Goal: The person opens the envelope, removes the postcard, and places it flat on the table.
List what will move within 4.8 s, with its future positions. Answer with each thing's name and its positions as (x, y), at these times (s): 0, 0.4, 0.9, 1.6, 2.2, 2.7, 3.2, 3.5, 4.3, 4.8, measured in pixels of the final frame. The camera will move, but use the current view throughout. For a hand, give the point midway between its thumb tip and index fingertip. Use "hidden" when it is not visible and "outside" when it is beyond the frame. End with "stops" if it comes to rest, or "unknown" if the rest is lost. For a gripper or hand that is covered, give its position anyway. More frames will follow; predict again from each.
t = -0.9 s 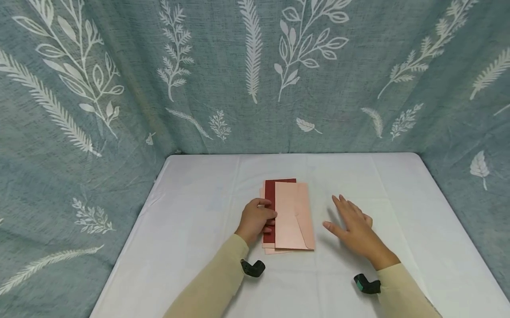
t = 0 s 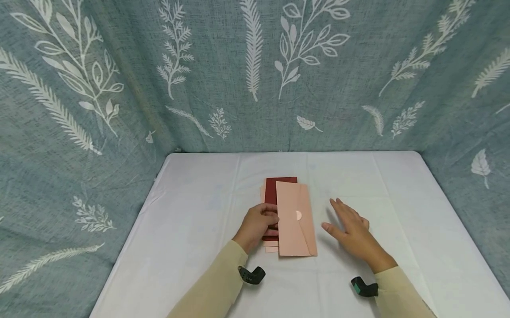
pink envelope: (296, 219) (296, 228) stops
left hand: (269, 211) (269, 219) (273, 218) (287, 232) stops
right hand: (315, 210) (313, 212) (307, 216) (295, 218) (289, 224) (290, 224) (291, 224) (291, 223) stops

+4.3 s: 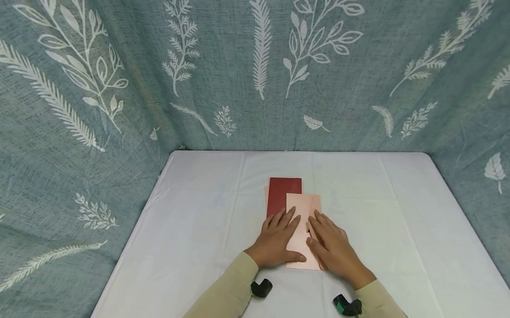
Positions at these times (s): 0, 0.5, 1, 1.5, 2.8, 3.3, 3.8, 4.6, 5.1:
right hand: (297, 225) (300, 223) (303, 222) (307, 221) (318, 221) (319, 225) stops

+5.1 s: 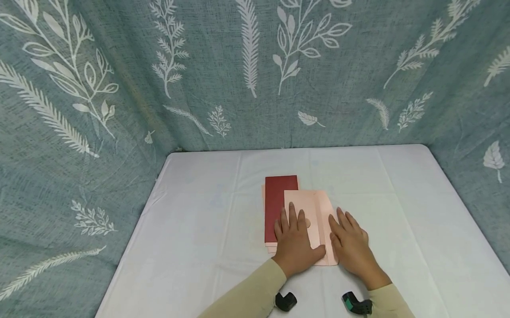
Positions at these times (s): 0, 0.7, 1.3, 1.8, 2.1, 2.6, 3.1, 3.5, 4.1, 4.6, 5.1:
right hand: (318, 223) (317, 222) (313, 219) (306, 216) (304, 217) (304, 218) (304, 218) (305, 218) (306, 219) (309, 220) (313, 220)

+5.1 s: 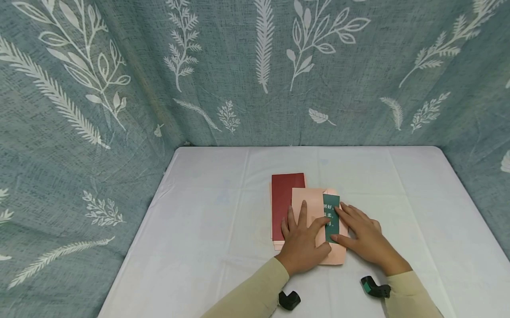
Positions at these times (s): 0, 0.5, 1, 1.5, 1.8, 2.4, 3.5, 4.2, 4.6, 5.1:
right hand: (321, 219) (323, 219) (325, 218) (328, 219) (329, 219) (331, 219) (349, 204) (341, 210) stops

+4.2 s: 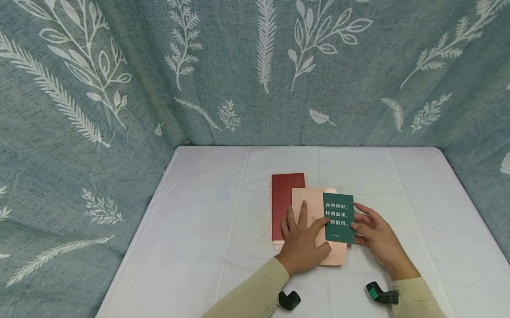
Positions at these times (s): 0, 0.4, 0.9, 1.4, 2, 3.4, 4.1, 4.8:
green postcard with white text: (339, 218) (339, 218) (340, 218) (346, 216) (358, 214) (381, 214) stops
right hand: (341, 211) (341, 213) (343, 213) (350, 212) (360, 210) (384, 211) (394, 212) (348, 211)

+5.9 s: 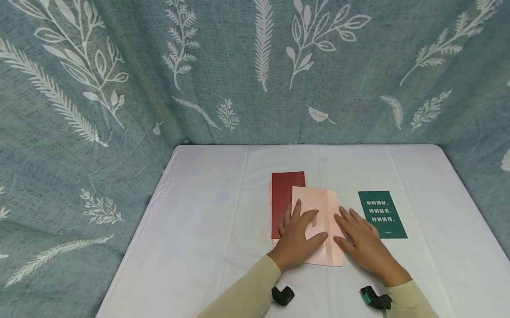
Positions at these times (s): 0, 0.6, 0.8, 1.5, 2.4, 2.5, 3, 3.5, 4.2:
dark red envelope: (288, 205) (288, 205) (288, 205) (288, 205) (288, 205) (290, 205) (295, 206) stops
left hand: (310, 219) (276, 195) (262, 190) (251, 189) (252, 190) (252, 190) (256, 191) (271, 198) (272, 207)

